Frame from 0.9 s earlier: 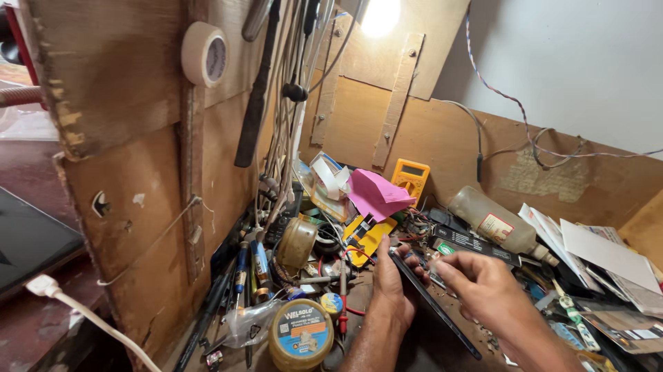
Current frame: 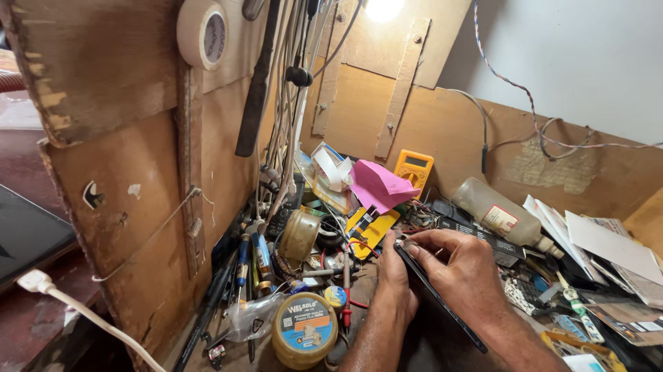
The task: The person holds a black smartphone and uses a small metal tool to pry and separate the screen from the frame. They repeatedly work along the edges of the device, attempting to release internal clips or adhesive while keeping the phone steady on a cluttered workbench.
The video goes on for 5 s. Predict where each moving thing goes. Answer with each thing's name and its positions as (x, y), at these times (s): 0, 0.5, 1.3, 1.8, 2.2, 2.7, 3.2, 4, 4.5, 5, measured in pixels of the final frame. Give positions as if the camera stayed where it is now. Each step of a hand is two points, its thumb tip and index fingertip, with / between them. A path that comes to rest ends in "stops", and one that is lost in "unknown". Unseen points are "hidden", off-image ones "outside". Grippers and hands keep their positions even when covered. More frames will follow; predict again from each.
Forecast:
black smartphone: (438, 298) (440, 297) (438, 301) (416, 266) (445, 295) (438, 290) (452, 285) (480, 299) (460, 266) (444, 242)
small metal pry tool: (401, 244) (401, 244) (399, 245) (441, 263) (471, 276) hidden hidden hidden hidden hidden
left hand: (386, 233)/(412, 234) (385, 233)/(411, 235) (384, 235)/(415, 234) (389, 233)/(417, 239) (391, 232)/(415, 243) (391, 230)/(414, 243) (403, 230)/(422, 244) (478, 281)/(497, 307) (460, 257)/(466, 264) (450, 249)/(435, 246)
right hand: (411, 249)/(410, 241) (412, 251)/(412, 241) (408, 251)/(405, 246) (418, 254)/(411, 240) (474, 274)/(478, 269) (452, 293)/(458, 276) (456, 300)/(469, 287) (513, 295)/(499, 277) (507, 263)/(509, 246) (475, 292)/(471, 273)

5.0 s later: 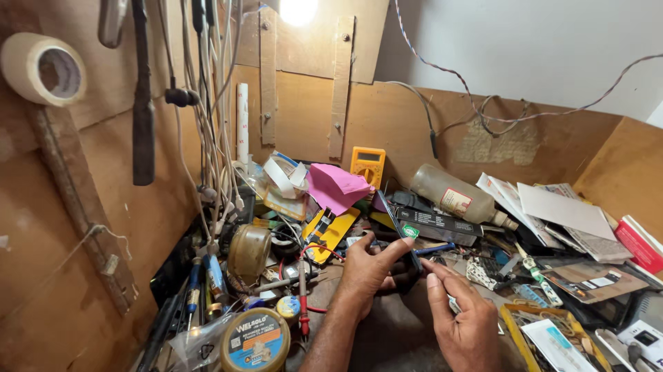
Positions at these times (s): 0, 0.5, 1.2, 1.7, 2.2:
left hand: (406, 239)/(395, 238) (412, 246)/(403, 242) (418, 256)/(406, 247) stops
right hand: (432, 278)/(428, 259) (424, 278)/(426, 256) (421, 279)/(447, 225) (420, 278)/(442, 231) (421, 277)/(441, 228)

